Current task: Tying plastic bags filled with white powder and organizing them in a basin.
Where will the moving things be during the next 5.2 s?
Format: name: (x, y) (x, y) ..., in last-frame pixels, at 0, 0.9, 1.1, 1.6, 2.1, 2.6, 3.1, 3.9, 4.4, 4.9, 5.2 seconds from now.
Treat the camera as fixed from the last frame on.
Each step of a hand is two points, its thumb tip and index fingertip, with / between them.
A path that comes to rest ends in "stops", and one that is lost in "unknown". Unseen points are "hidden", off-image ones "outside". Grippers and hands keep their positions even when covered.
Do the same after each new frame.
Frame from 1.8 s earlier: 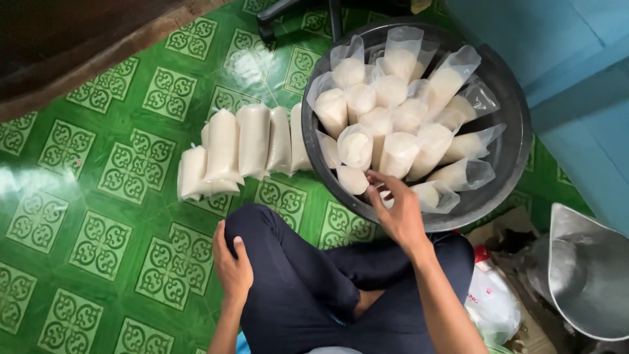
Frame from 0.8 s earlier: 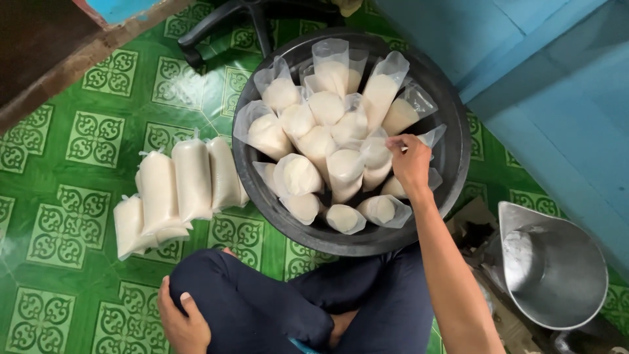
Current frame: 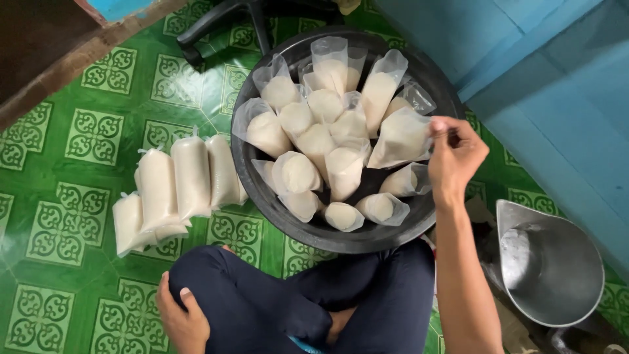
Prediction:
clear plastic bag of white powder: (400, 140) (343, 273) (329, 271) (346, 281) (351, 277) (372, 273) (362, 275) (369, 273) (351, 268) (353, 276) (364, 297)
left hand: (186, 294)/(168, 276) (388, 324)/(308, 259) (372, 298)/(313, 247) (353, 348)/(330, 288) outside/(311, 285) outside/(325, 292) outside/(319, 294) outside/(322, 285) outside/(318, 272) outside/(312, 283) outside/(310, 291)
right hand: (436, 123)/(433, 122) (374, 266)/(371, 271) (334, 288)/(340, 295) (346, 348)/(361, 256) (333, 316)/(359, 299) outside/(363, 291) (405, 342)/(353, 304) (364, 328)/(351, 271) (350, 314)/(343, 315) outside/(362, 253) outside/(350, 256)

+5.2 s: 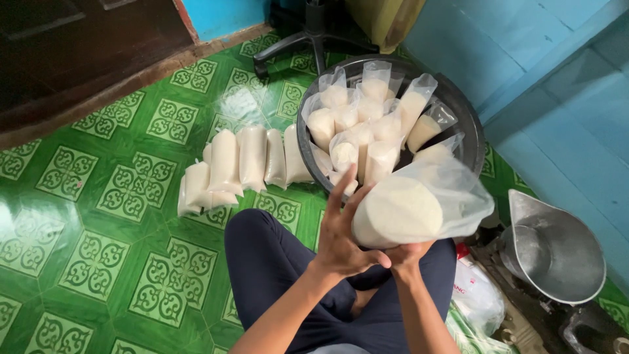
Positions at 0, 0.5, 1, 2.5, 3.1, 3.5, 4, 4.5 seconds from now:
clear plastic bag of white powder: (405, 208) (385, 210) (375, 215) (395, 187) (390, 194) (388, 189) (385, 192) (393, 187)
left hand: (399, 268)/(372, 179) (404, 242)/(380, 192) (394, 232)/(375, 204) (392, 175)/(390, 173) (385, 177)/(388, 175) (399, 201)/(391, 165) (401, 168)/(396, 151) (420, 213)/(397, 163)
right hand: (419, 254)/(391, 190) (411, 254)/(376, 192) (410, 216)/(382, 198) (418, 168)/(399, 173) (398, 186)/(402, 173) (397, 181)/(405, 175) (398, 177)/(406, 175) (403, 175)/(411, 173)

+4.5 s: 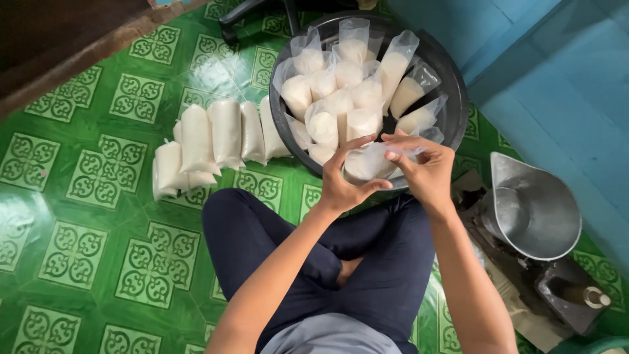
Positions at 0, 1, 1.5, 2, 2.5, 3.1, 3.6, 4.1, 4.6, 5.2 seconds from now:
clear plastic bag of white powder: (370, 163) (349, 246) (353, 276) (362, 291) (354, 264) (346, 262) (358, 275) (366, 195) (382, 166) (383, 160)
left hand: (397, 189)/(373, 137) (374, 251)/(371, 230) (370, 290)/(375, 256) (362, 311)/(366, 287) (361, 275)/(361, 252) (358, 289)/(358, 247) (361, 299)/(366, 259) (375, 214)/(362, 184) (392, 181)/(376, 161) (377, 180)/(388, 136)
right hand: (380, 149)/(388, 147) (325, 222)/(352, 168) (349, 232)/(383, 244) (368, 241)/(407, 249) (366, 262)/(390, 177) (352, 236)/(387, 240) (384, 233)/(419, 243) (416, 232)/(424, 155) (405, 191)/(407, 144) (388, 168)/(401, 143)

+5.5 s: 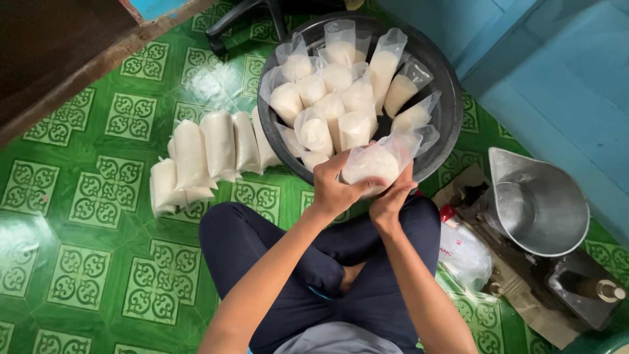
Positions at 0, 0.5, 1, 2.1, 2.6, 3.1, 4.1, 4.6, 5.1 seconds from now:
clear plastic bag of white powder: (375, 165) (370, 175) (370, 175) (370, 169) (370, 170) (368, 171) (363, 175) stops
left hand: (389, 183)/(368, 150) (320, 191)/(343, 149) (333, 201)/(347, 172) (355, 199)/(352, 157) (383, 204)/(355, 151) (368, 195)/(362, 150) (358, 166)/(357, 154) (354, 171)/(356, 165) (349, 171)/(355, 162)
right hand: (408, 180)/(398, 141) (389, 184)/(374, 162) (399, 187)/(385, 161) (414, 179)/(372, 158) (393, 182)/(396, 159) (367, 197)/(372, 165) (370, 169)/(373, 160) (375, 172)/(381, 168) (366, 202)/(379, 124)

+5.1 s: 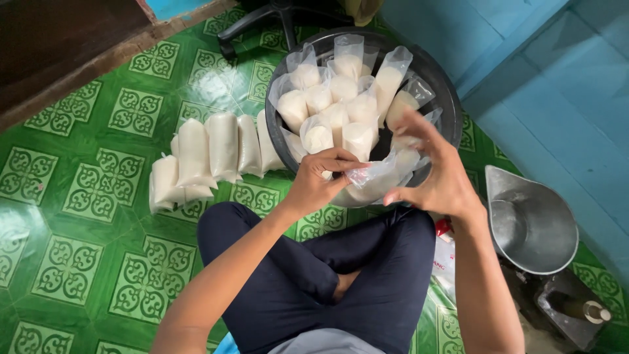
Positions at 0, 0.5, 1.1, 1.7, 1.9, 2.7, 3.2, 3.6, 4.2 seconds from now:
clear plastic bag of white powder: (371, 183) (361, 184) (365, 187) (364, 189) (367, 187) (359, 189) (377, 189) (378, 189) (373, 190)
left hand: (359, 174)/(365, 166) (361, 178)/(365, 170) (358, 176)/(364, 167) (357, 173)/(354, 153) (384, 196)/(375, 126) (351, 157)/(348, 171) (362, 181)/(368, 152) (339, 186)/(348, 180) (346, 176)/(350, 180)
right hand: (375, 205)/(392, 130) (358, 179)/(368, 153) (367, 164)/(386, 166) (362, 173)/(387, 164) (365, 170)/(386, 158) (364, 193)/(393, 176) (378, 171)/(402, 170) (377, 182)/(386, 169) (379, 208)/(378, 174)

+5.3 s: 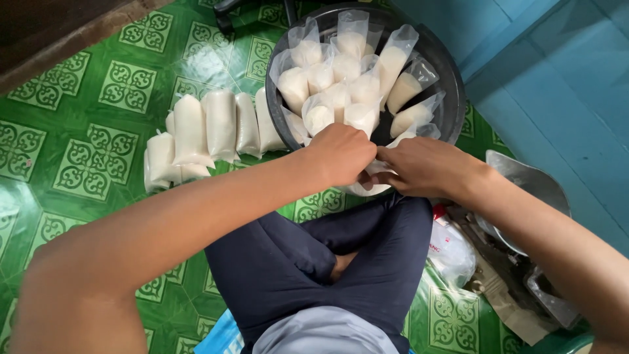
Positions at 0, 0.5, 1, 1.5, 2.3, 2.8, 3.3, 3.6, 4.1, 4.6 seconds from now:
left hand: (362, 171)/(345, 166) (359, 167)/(346, 166) (360, 166)/(345, 169) (356, 161)/(344, 168) (358, 135)/(345, 166) (355, 143)/(342, 170) (364, 145)/(350, 170) (366, 146)/(348, 169) (361, 158)/(351, 161) (365, 156)/(350, 168)
right hand: (376, 176)/(382, 160) (379, 173)/(376, 162) (380, 175)/(372, 162) (380, 177)/(387, 153) (400, 157)/(398, 162) (378, 165)/(396, 160) (389, 162)/(402, 165) (389, 167)/(402, 165) (411, 182)/(403, 127) (384, 173)/(389, 166)

